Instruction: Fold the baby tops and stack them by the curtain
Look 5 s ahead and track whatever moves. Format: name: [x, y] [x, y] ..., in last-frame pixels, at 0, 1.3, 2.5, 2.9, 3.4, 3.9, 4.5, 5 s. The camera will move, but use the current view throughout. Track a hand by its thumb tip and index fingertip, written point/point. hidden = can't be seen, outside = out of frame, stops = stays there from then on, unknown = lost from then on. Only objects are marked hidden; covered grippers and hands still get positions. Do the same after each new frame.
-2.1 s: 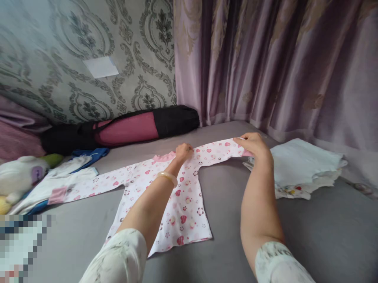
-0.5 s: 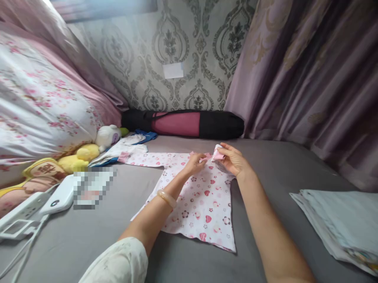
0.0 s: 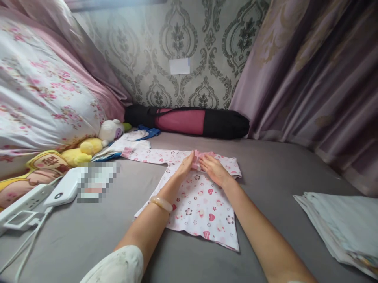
white baby top with pink hearts: [200, 193] [198, 191] [197, 192] [197, 192] [197, 192] [197, 191] [199, 191] [195, 187]
left hand: [196, 151]/[199, 160] [181, 154]/[180, 153] [203, 165]/[203, 158] [204, 165]/[203, 157] [203, 164]/[201, 157] [198, 162]/[194, 154] [193, 159]/[188, 153] [177, 149]/[174, 145]
right hand: [202, 158]/[202, 154] [214, 163]/[222, 155] [207, 166]/[205, 157] [207, 167]/[205, 159] [209, 166]/[208, 158] [211, 165]/[216, 157] [219, 164]/[226, 158] [201, 164]/[206, 157]

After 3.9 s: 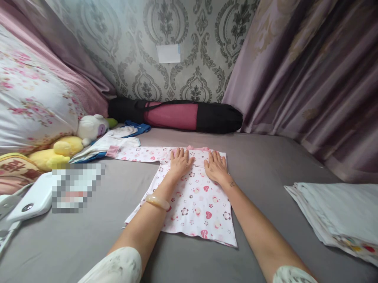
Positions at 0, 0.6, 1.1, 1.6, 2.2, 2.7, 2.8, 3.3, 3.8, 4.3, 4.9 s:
left hand: [193, 158]/[188, 150] [187, 156]/[181, 150] [170, 145]/[167, 142] [131, 150]/[126, 151] [125, 153]/[122, 150] unknown
right hand: [206, 161]/[210, 153] [214, 160]/[220, 153] [195, 160]/[200, 153] [171, 161]/[179, 152] [167, 158]/[168, 157] [164, 154]/[167, 154] [164, 154]/[167, 154] [155, 160]/[167, 148] [177, 145]/[177, 145] [211, 150]/[204, 153] [207, 153]/[206, 152]

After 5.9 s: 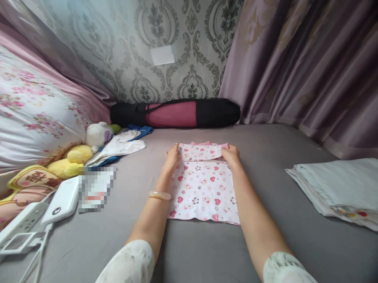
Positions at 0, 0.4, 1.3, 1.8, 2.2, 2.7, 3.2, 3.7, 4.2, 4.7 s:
left hand: [178, 153]/[180, 144] [176, 155]/[180, 149] [195, 153]/[193, 147] [189, 151]/[185, 146] [189, 150]/[184, 146] [194, 150]/[190, 144] [193, 151]/[188, 146] [192, 150]/[187, 145] [177, 155]/[174, 149] [174, 188]/[176, 175]
right hand: [222, 150]/[221, 149] [225, 152]/[225, 152] [199, 156]/[198, 149] [209, 152]/[213, 147] [215, 152]/[220, 146] [209, 151]/[210, 144] [212, 151]/[219, 145] [207, 152]/[209, 146] [195, 154]/[197, 148] [181, 154]/[184, 147]

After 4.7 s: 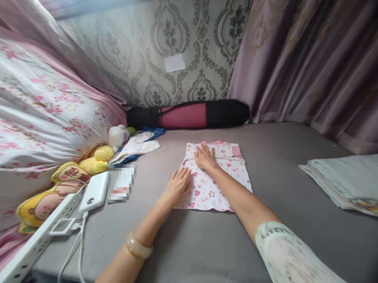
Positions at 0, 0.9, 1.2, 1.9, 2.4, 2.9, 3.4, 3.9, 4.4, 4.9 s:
white baby top with pink hearts: [211, 173] [213, 174] [213, 173] [211, 174] [212, 176] [212, 177] [211, 176] [213, 171] [212, 159] [209, 156]
left hand: [191, 183]/[191, 172] [193, 186]/[194, 176] [193, 187]/[194, 176] [193, 187]/[194, 176] [203, 200]/[206, 191] [215, 212]/[214, 211] [209, 206]/[207, 207] [178, 188]/[179, 189] [184, 149]/[182, 153] [186, 140]/[184, 147]
right hand: [195, 152]/[197, 147] [181, 159]/[183, 151] [184, 151]/[186, 145] [208, 152]/[212, 146] [237, 187]/[230, 176] [234, 214]/[227, 212] [252, 207]/[239, 205] [255, 195]/[244, 192] [241, 152]/[240, 156] [236, 143]/[238, 147]

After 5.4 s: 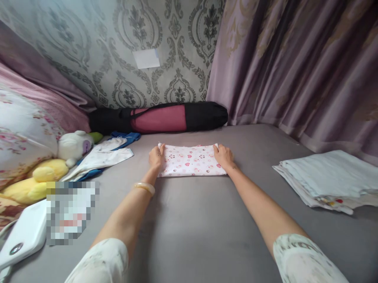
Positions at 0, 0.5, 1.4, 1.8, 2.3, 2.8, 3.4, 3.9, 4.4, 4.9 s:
left hand: [164, 145]/[163, 152] [164, 147]/[161, 155] [188, 157]/[186, 151] [186, 158]/[179, 151] [176, 156]/[168, 152] [173, 156]/[166, 152] [181, 158]/[175, 151] [185, 157]/[181, 150] [187, 159]/[183, 153] [194, 162]/[191, 154]
right hand: [215, 146]/[218, 150] [215, 147]/[219, 152] [190, 160]/[188, 152] [194, 158]/[194, 150] [204, 155]/[207, 148] [208, 155]/[211, 149] [204, 155]/[206, 148] [201, 155]/[202, 148] [199, 156]/[200, 149] [197, 158]/[197, 151]

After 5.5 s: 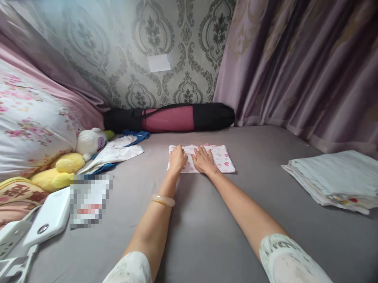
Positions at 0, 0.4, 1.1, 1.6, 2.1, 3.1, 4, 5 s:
left hand: [182, 150]/[183, 147] [168, 147]/[171, 145] unknown
right hand: [192, 155]/[194, 149] [188, 154]/[190, 148] [180, 154]/[184, 148] [175, 156]/[176, 150] [167, 159]/[167, 152] [191, 153]/[192, 147] [202, 152]/[204, 146] [214, 152]/[220, 147]

